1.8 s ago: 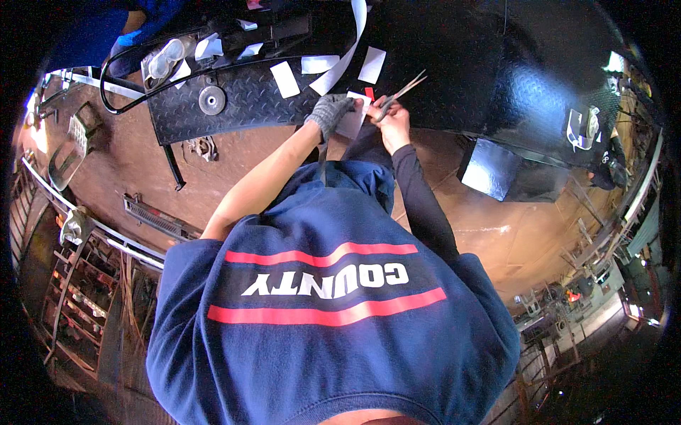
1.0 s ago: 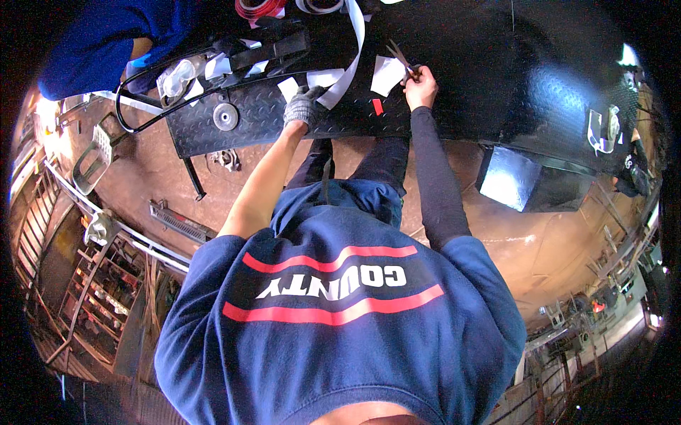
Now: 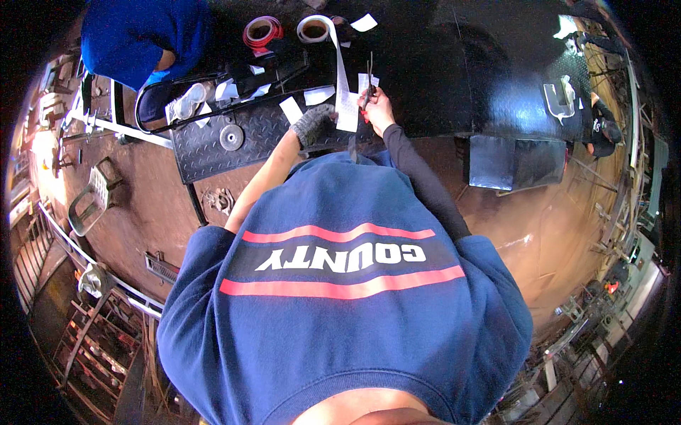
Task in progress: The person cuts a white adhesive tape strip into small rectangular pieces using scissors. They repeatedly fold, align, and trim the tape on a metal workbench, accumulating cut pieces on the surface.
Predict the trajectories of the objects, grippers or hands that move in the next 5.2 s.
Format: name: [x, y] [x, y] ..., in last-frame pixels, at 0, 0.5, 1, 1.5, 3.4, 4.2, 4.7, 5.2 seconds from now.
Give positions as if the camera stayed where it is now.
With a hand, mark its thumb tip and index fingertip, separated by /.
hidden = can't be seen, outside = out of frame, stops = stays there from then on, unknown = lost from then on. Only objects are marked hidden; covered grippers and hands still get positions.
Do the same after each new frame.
metal scissors: [370, 83] [360, 82] [351, 80] [349, 81] [351, 82] [353, 78] [360, 91] [356, 94]
white rectangular tape piece: [348, 112] [345, 109] [340, 106] [338, 106] [338, 104] [339, 104] [330, 112] [328, 122]
left hand: [331, 126]/[337, 121] [332, 113]/[334, 112] [328, 110]/[329, 109] [326, 110]/[329, 110] [333, 111]/[331, 110] [331, 112]/[329, 110] [323, 120]/[322, 119] [323, 114]/[322, 118]
right hand: [357, 101]/[364, 94] [353, 99]/[362, 94] [355, 99]/[357, 91] [353, 98]/[355, 89] [351, 97]/[357, 91] [350, 96]/[357, 93] [340, 104]/[355, 102] [338, 112]/[349, 107]

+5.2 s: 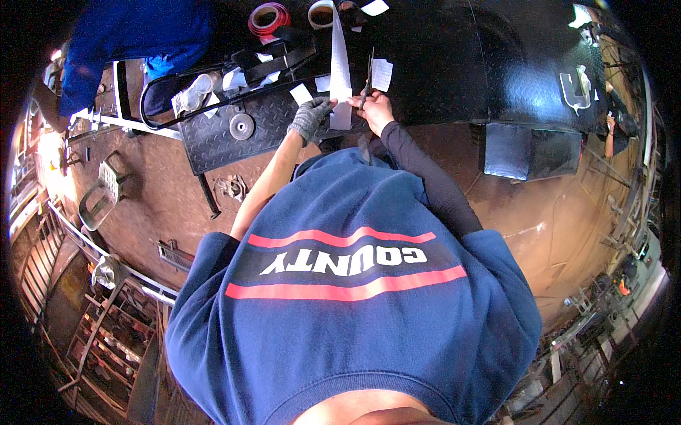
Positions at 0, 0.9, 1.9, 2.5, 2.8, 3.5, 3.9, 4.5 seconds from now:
white rectangular tape piece: [340, 109] [330, 112] [331, 101] [336, 97] stops
left hand: [335, 102]/[334, 106] [332, 93]/[332, 98] [338, 85]/[330, 92] [343, 78]/[338, 85] stops
right hand: [350, 100]/[362, 94] [362, 100]/[372, 109] [368, 97]/[388, 102] [370, 92]/[391, 100] stops

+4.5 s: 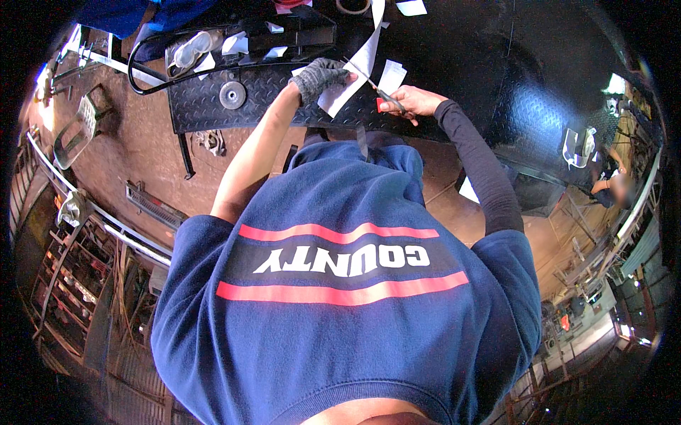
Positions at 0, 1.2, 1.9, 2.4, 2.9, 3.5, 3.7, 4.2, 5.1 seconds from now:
metal scissors: [377, 89] [375, 87] [373, 87] [368, 83] [380, 81] [411, 95] [414, 90] [426, 109] [416, 97]
white rectangular tape piece: [340, 96] [344, 99] [343, 99] [342, 98] [346, 98] [380, 96] [390, 85] [409, 105] [386, 103]
white rectangular tape piece: hidden hidden hidden hidden [346, 100] [374, 106] [386, 93] [394, 71] [394, 71]
left hand: [356, 78]/[346, 85] [363, 79]/[348, 87] [360, 79]/[350, 87] [360, 82]/[347, 88] [357, 79]/[351, 88] [374, 99]/[370, 100] [377, 95]/[375, 93] [337, 85]/[329, 69] [345, 81]/[347, 78]
right hand: [381, 108]/[395, 116] [379, 105]/[391, 113] [377, 106]/[388, 112] [371, 101]/[386, 108] [371, 102]/[374, 106] [387, 100]/[388, 102] [398, 90]/[398, 91] [414, 111]/[414, 112] [397, 107]/[394, 106]

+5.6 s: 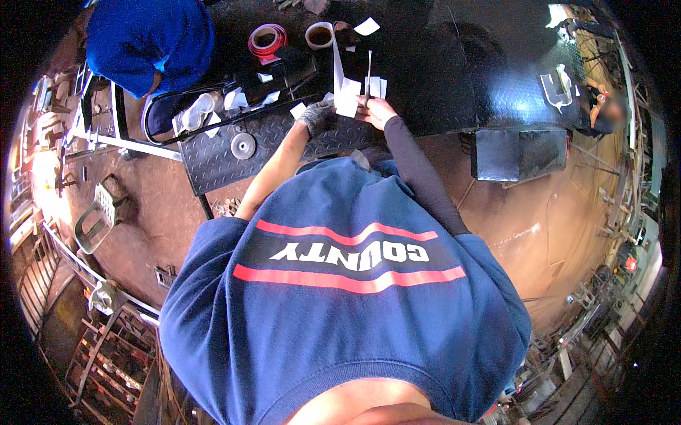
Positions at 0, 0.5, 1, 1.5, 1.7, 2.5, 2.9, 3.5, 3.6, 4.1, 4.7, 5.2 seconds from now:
white tape strip with roll: [337, 66] [342, 57] [349, 58] [342, 56] [342, 57] [343, 59] [343, 59] [343, 59] [342, 59] stops
left hand: [335, 108]/[340, 105] [327, 94]/[329, 95] [339, 89]/[339, 88] [341, 90]/[341, 91] [339, 91]/[341, 92] [342, 92]/[343, 92] [342, 94]/[343, 94] [342, 92]/[344, 95] [342, 94]/[343, 96] [341, 95]/[343, 95] [338, 97]/[340, 97] [343, 89]/[347, 94]

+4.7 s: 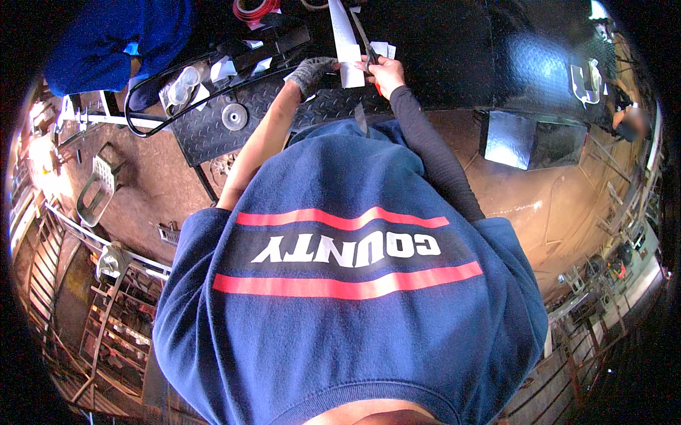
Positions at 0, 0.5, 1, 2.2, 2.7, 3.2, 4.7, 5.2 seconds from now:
metal scissors: [367, 47] [359, 48] [383, 51] [359, 51] [359, 48] [361, 45] [361, 38] [358, 37]
white tape strip with roll: [342, 30] [337, 30] [333, 28] [331, 14] [335, 14] [335, 14] [340, 9] [340, 8]
white rectangular tape piece: [351, 66] [343, 71] [332, 71] [322, 56] [326, 54] [328, 54] [334, 48] [333, 45]
left hand: [337, 66]/[340, 64] [344, 55]/[348, 60] [337, 55]/[335, 64] [332, 40]/[324, 55] [337, 36]/[330, 50] [339, 34]/[331, 50] [345, 28]/[334, 49] [346, 24]/[341, 42]
right hand: [365, 66]/[360, 59] [352, 67]/[353, 62] [367, 59]/[372, 75] [378, 59]/[392, 65] [377, 57]/[391, 61] [377, 52]/[393, 61] [375, 42]/[392, 56] [372, 43]/[389, 54]

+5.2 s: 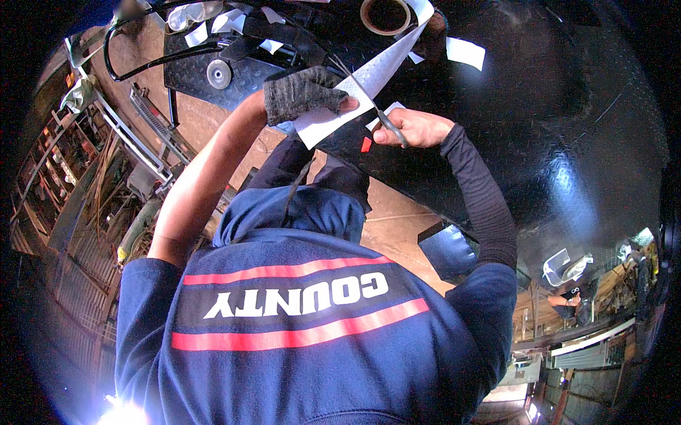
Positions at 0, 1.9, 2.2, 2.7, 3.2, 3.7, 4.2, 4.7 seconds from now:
metal scissors: [376, 108] [396, 196] [383, 222] [403, 227] [420, 226] [424, 210] [435, 159] [448, 138]
white tape strip with roll: [384, 64] [387, 46] stops
white rectangular tape piece: [325, 120] [329, 165] [320, 186] [350, 190] [372, 193] [379, 176] [401, 142] [423, 136]
white rectangular tape piece: hidden [320, 165] [313, 186] [344, 189] [366, 193] [373, 175] [395, 141] [390, 115]
left hand: [359, 107]/[342, 113] [311, 158]/[312, 146] [301, 176]/[311, 169] [336, 178]/[348, 169] [360, 186]/[368, 176] [367, 164]/[377, 156] [313, 108]/[318, 106] [358, 83]/[358, 61]
right hand: [374, 139]/[393, 145] [343, 180]/[354, 172] [335, 200]/[345, 192] [361, 203]/[371, 199] [386, 203]/[392, 200] [389, 188]/[397, 187] [407, 149]/[413, 150] [424, 141]/[428, 143]

